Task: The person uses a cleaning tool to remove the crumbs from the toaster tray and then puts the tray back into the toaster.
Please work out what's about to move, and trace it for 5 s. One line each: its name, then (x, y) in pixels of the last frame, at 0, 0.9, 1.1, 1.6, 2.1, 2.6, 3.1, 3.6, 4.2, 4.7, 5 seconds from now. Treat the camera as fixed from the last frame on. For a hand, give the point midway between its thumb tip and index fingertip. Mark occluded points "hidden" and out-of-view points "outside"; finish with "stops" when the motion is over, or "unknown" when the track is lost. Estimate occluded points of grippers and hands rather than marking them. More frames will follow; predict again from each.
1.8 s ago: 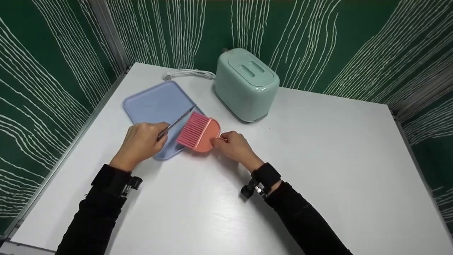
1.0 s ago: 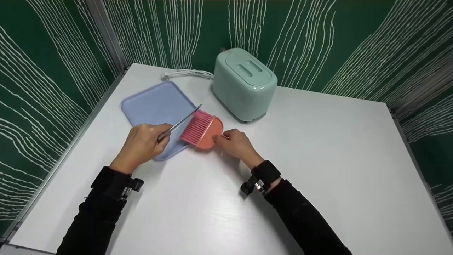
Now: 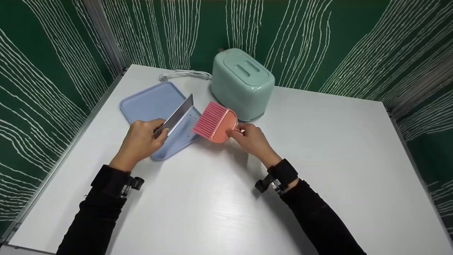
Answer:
orange hand brush with pink bristles: (219, 124) (253, 115) (259, 115) (281, 111) (308, 115) (315, 122) stops
metal toaster crumb tray: (176, 118) (183, 117) (183, 118) (182, 118) (182, 116) (183, 117) (185, 118) (185, 115) (186, 110) (192, 108) (202, 108)
left hand: (174, 130) (182, 129) (183, 130) (181, 130) (181, 130) (182, 130) (184, 131) (188, 129) (189, 121) (195, 117) (205, 117)
right hand: (241, 134) (274, 128) (279, 127) (298, 124) (324, 126) (330, 130) (330, 133) (332, 134) (334, 131) (328, 123) (319, 118)

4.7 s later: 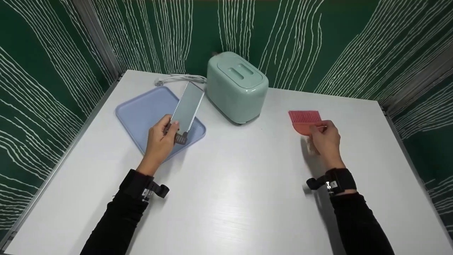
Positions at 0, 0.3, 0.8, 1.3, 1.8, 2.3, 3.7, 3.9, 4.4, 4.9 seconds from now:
metal toaster crumb tray: (186, 112) (196, 112) (214, 112) (231, 114) (240, 114) (243, 115) (268, 135) (270, 139) (266, 140) (263, 134)
left hand: (189, 121) (199, 120) (220, 122) (239, 126) (251, 128) (257, 130) (261, 95) (265, 93) stops
right hand: (323, 124) (314, 119) (283, 120) (253, 131) (249, 128) (254, 128) (283, 145) (285, 151) (282, 150) (277, 143)

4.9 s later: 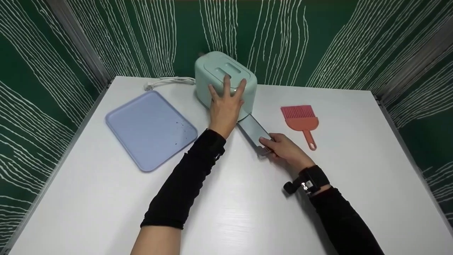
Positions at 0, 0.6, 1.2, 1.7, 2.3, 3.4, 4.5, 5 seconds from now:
metal toaster crumb tray: (255, 132) (251, 128) (250, 124) (250, 124) (250, 124) (247, 121) stops
right hand: (270, 141) (265, 134) (268, 128) (269, 128) (267, 128) (260, 127) (257, 126) (256, 125)

